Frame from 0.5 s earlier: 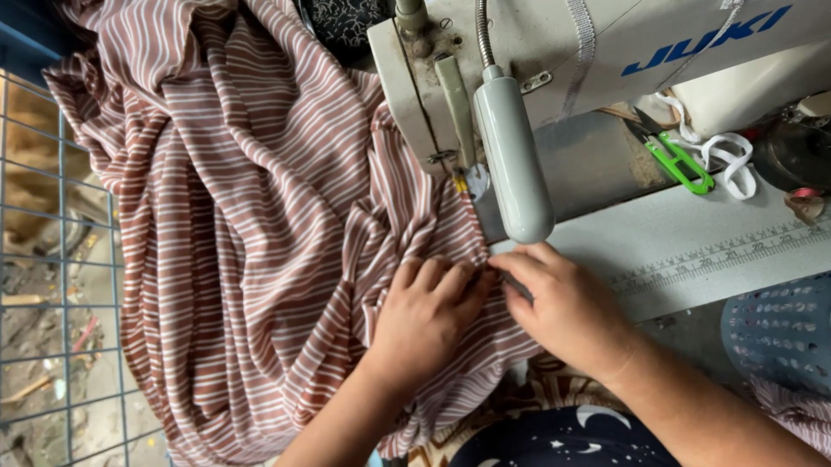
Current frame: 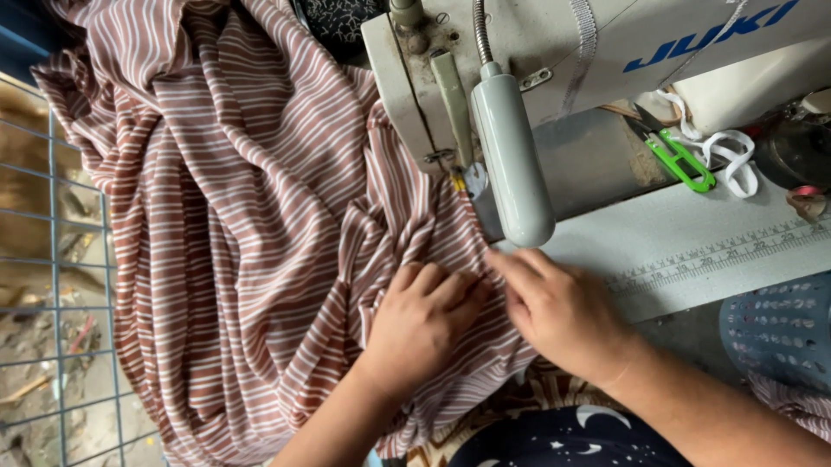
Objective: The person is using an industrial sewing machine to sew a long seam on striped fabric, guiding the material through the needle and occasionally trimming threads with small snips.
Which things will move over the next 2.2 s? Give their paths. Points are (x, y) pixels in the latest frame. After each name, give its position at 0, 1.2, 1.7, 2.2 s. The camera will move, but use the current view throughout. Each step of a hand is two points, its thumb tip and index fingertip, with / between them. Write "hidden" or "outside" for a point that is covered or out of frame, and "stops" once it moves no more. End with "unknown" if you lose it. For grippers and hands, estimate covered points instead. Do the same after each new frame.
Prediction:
pink and white striped fabric: (275, 227) (275, 229) (280, 208) (277, 211)
left hand: (480, 308)/(484, 295) (472, 293)/(476, 282) (456, 251)/(464, 227) (454, 251)/(464, 233)
right hand: (506, 290)/(486, 266) (511, 301)/(496, 278) (506, 251)/(496, 225) (496, 255)/(504, 252)

